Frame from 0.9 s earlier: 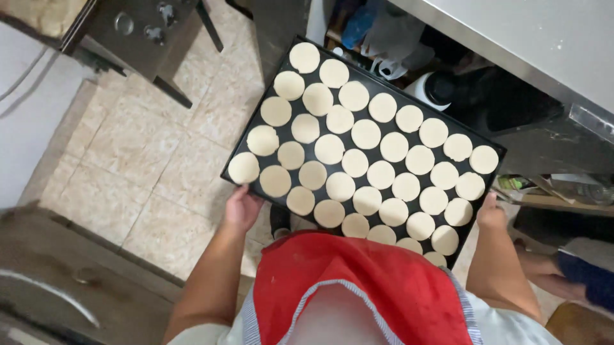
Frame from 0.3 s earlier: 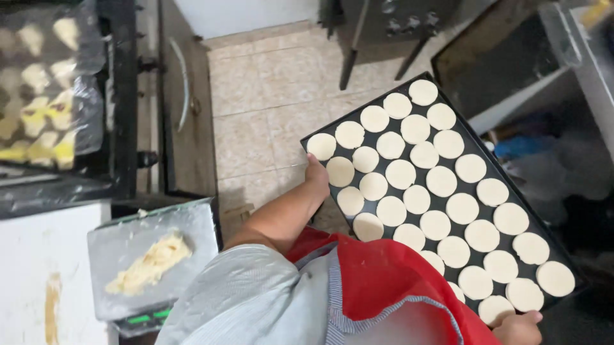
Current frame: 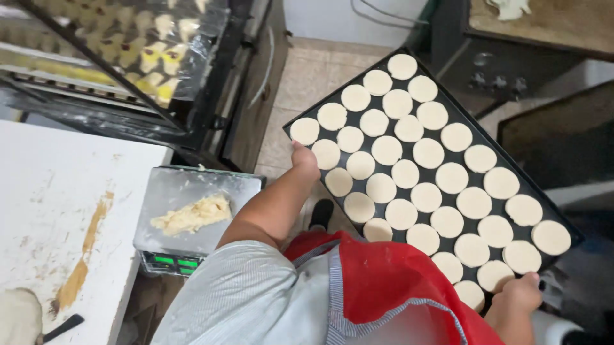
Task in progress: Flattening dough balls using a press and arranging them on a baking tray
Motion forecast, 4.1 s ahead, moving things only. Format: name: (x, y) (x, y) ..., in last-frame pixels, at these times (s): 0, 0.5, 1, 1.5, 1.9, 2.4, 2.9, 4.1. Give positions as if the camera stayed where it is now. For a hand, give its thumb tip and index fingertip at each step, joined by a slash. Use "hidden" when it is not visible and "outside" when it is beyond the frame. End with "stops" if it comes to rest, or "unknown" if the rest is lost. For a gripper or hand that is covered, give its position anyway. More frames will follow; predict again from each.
black baking tray with dough discs: (430, 187) (340, 119) (316, 108) (263, 94) (231, 81) (197, 69) (190, 72) (143, 68)
left hand: (291, 141)/(307, 151) (209, 144)/(230, 151) (213, 136)/(219, 149) (307, 154)/(298, 162) (292, 186)/(289, 187) (293, 213)/(291, 212) (296, 213)/(291, 211) (303, 199)/(296, 199)
right hand: (540, 274)/(513, 278) (451, 131)/(446, 145) (425, 102)/(424, 115) (366, 72)/(373, 93) (319, 73)/(321, 89) (284, 90)/(296, 76) (286, 79)/(295, 91) (228, 67)/(235, 76)

